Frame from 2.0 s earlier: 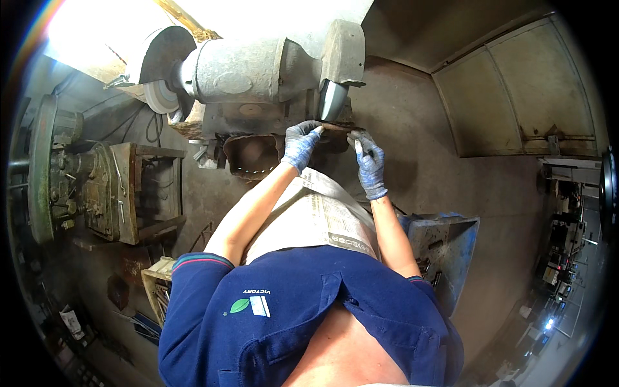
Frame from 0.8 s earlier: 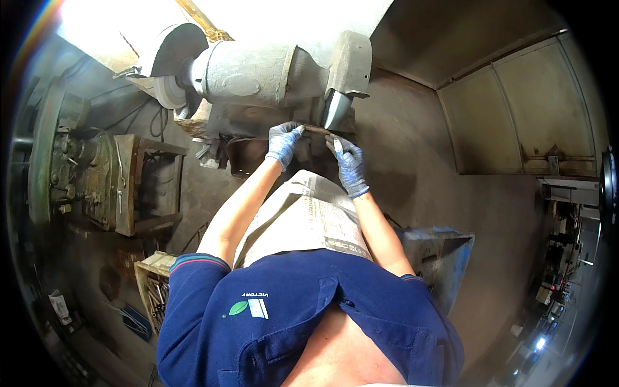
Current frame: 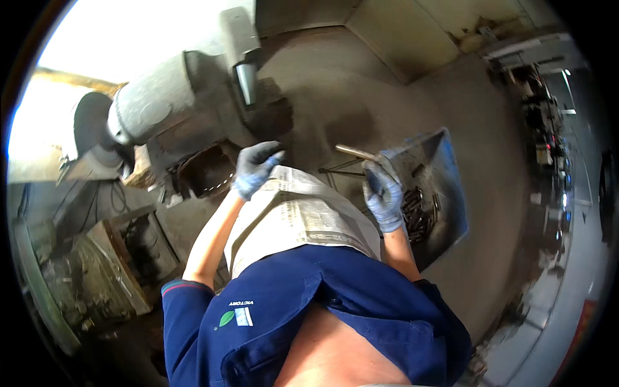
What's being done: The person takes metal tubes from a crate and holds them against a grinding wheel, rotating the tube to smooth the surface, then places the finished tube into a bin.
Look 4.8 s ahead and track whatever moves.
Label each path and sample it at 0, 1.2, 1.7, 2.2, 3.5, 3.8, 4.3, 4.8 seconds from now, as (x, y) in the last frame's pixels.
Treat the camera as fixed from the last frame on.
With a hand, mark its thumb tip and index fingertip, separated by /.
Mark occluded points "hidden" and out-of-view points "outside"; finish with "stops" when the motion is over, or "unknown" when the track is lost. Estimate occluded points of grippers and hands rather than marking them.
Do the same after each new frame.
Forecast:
rusty metal tube: hidden hidden hidden (197, 274) hidden (222, 184) (254, 144) (261, 130)
left hand: (282, 155)/(280, 148) (197, 330)/(198, 335) (199, 331)/(198, 330) (197, 330)/(196, 329) (177, 281)/(169, 278) (211, 204)/(206, 196) (230, 158)/(229, 148) (243, 140)/(245, 135)
right hand: (363, 182)/(370, 163) (270, 166)/(264, 164) (280, 167)/(276, 165) (286, 165)/(282, 162) (252, 200)/(230, 195) (255, 189)/(241, 176) (278, 155)/(273, 145) (286, 137)/(278, 131)

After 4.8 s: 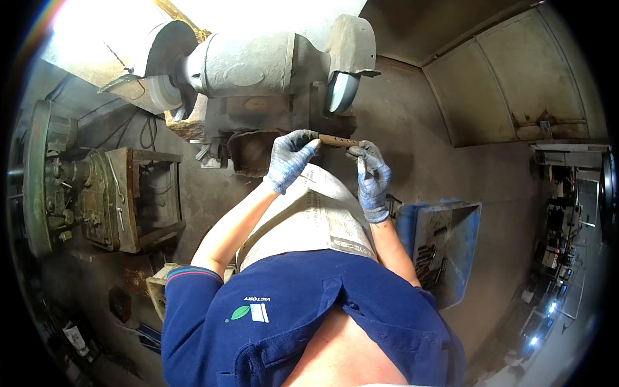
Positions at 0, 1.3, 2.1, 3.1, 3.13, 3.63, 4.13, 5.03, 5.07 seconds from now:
rusty metal tube: (338, 141) (318, 116) (328, 117) (335, 138) (336, 138) (336, 126) (335, 118) (327, 116) (326, 116)
left hand: (318, 142)/(320, 138) (305, 115)/(307, 114) (310, 113)/(313, 114) (312, 128)/(312, 136) (313, 128)/(313, 135) (319, 128)/(320, 126) (319, 117)/(323, 116) (311, 113)/(314, 115) (310, 113)/(313, 115)
right hand: (358, 159)/(353, 150) (338, 126)/(334, 122) (346, 122)/(338, 126) (348, 168)/(350, 147) (348, 167)/(351, 147) (352, 142)/(351, 135) (350, 129)/(347, 124) (342, 125)/(337, 124) (340, 125)/(336, 123)

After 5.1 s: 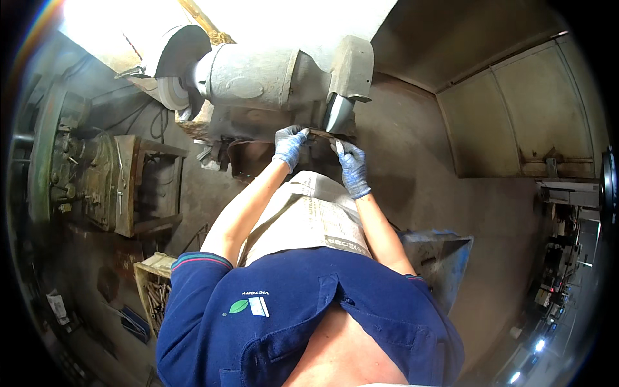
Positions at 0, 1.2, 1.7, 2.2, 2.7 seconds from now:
rusty metal tube: (324, 134) (356, 194) (426, 269) hidden hidden
left hand: (309, 130)/(312, 132) (332, 189)/(338, 180) (283, 187)/(286, 186) (173, 240)/(174, 237) (164, 289)/(163, 285)
right hand: (337, 145)/(333, 142) (357, 229)/(368, 211) (431, 273)/(432, 272) (382, 197)/(383, 190) (359, 180)/(359, 171)

